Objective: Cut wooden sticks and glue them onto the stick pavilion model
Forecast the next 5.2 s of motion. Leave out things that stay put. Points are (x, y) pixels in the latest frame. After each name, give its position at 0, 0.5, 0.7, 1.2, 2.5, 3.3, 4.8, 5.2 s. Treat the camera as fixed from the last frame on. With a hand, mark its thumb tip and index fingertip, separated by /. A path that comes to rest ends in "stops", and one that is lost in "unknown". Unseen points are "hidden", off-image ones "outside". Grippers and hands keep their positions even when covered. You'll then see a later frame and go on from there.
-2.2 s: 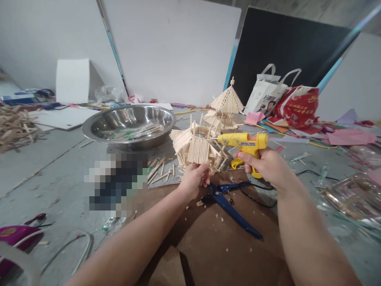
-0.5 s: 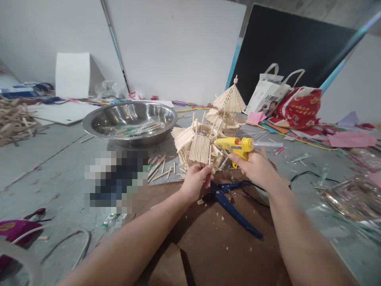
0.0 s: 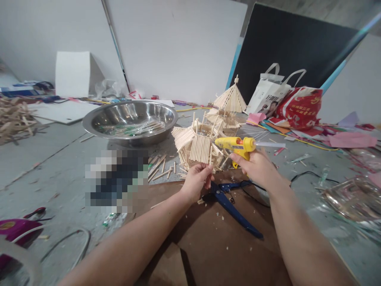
yellow hot glue gun: (239, 146) (239, 148) (241, 151) (238, 154) (240, 150) (245, 144) (239, 150) (238, 150)
short wooden stick: (210, 154) (213, 160) (214, 160) (214, 162) (213, 161) (212, 157) (210, 152) (210, 152)
right hand: (233, 155)/(233, 157) (232, 157)/(234, 160) (237, 163)/(237, 166) (233, 165)/(233, 165) (234, 161)/(238, 168) (238, 154)/(241, 161) (233, 160)/(236, 166) (233, 160)/(235, 166)

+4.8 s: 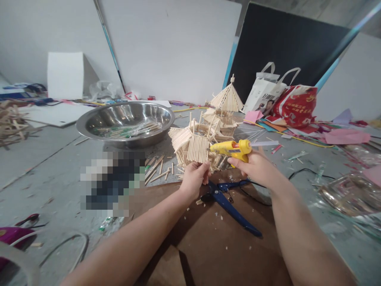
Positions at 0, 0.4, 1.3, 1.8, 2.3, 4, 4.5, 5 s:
yellow hot glue gun: (236, 149) (235, 149) (240, 144) (237, 147) (235, 150) hidden (250, 145) (250, 146)
left hand: (210, 162)/(208, 172) (210, 162)/(209, 174) (210, 163)/(209, 174) (211, 165)/(208, 172) (211, 165)/(208, 172) (160, 177)/(159, 178) (159, 176)/(161, 176) (153, 172)/(161, 165)

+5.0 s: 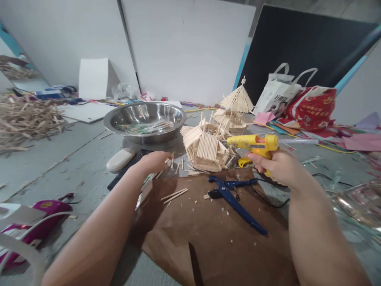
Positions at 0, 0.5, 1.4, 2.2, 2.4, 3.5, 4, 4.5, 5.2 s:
short wooden stick: hidden hidden (195, 149) (197, 148) (197, 147) (178, 172) (178, 172) hidden hidden
short wooden stick: hidden hidden hidden hidden hidden hidden (182, 161) (193, 149) (197, 146)
left hand: (165, 166)/(172, 160) (173, 163)/(170, 164) (192, 158)/(193, 159) (198, 154)/(197, 161) (196, 154)/(194, 162) (176, 169)/(175, 170) (180, 164)/(181, 165) (195, 157)/(192, 158) (199, 153)/(193, 157)

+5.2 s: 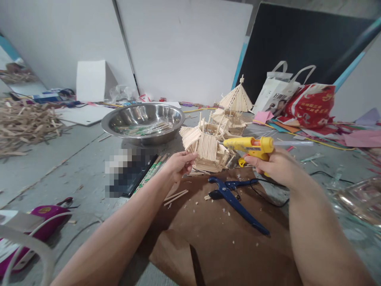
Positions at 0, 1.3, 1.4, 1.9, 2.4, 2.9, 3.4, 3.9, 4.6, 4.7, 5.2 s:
short wooden stick: (196, 147) (198, 146) (198, 146) (182, 162) hidden hidden hidden hidden hidden hidden hidden
left hand: (199, 154)/(192, 158) (200, 150)/(194, 157) (199, 150)/(193, 157) (183, 166)/(175, 169) (169, 172)/(167, 172) (181, 167)/(179, 166) (191, 166)/(188, 166) (171, 160)/(169, 162) (192, 175)/(191, 179) (194, 176)/(191, 179) (188, 178)/(189, 180)
right hand: (246, 159)/(253, 165) (245, 158)/(249, 163) (246, 159)/(249, 163) (246, 159)/(252, 164) (245, 161)/(247, 163) (245, 161)/(246, 162) (245, 161)/(245, 159) stops

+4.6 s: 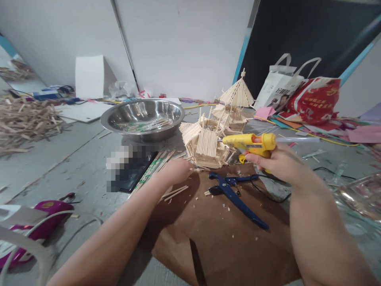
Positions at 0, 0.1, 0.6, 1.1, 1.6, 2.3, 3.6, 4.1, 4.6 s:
yellow hot glue gun: (255, 143) (255, 143) (255, 143) (255, 143) (255, 143) (254, 143) (253, 143) (288, 131) (290, 150)
short wooden stick: hidden hidden (195, 171) (192, 145) (193, 145) (197, 142) (197, 143) (198, 147) (201, 160)
left hand: (192, 172)/(191, 175) (194, 173)/(191, 175) (188, 174)/(189, 176) (194, 153)/(193, 155) (195, 150)/(194, 159) (197, 149)/(197, 156) (198, 147)/(195, 156) (200, 154)/(197, 158) (199, 169)/(196, 170)
right hand: (247, 157)/(246, 155) (248, 156)/(246, 154) (248, 157)/(246, 155) (247, 157)/(246, 156) (247, 157)/(246, 154) (245, 158)/(245, 153) (245, 157)/(243, 154) (274, 137)/(275, 142) unknown

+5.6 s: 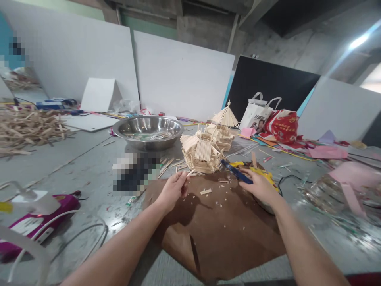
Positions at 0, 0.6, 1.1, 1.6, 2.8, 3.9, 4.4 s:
blue cutting pliers: (237, 172) (229, 173) (236, 182) (233, 184) (213, 190) stops
short wooden stick: (190, 174) (204, 184) (214, 192) (214, 195) (205, 188) stops
left hand: (189, 173)/(189, 182) (200, 183)/(202, 194) (208, 189)/(210, 199) (213, 199)/(210, 206) (200, 197)/(206, 195) (204, 200)/(206, 204) (204, 200)/(205, 205)
right hand: (241, 183)/(239, 173) (225, 185)/(223, 184) (226, 187)/(225, 180) (220, 191)/(220, 187) (219, 203)/(215, 184) (220, 203)/(216, 187) (220, 204)/(216, 186)

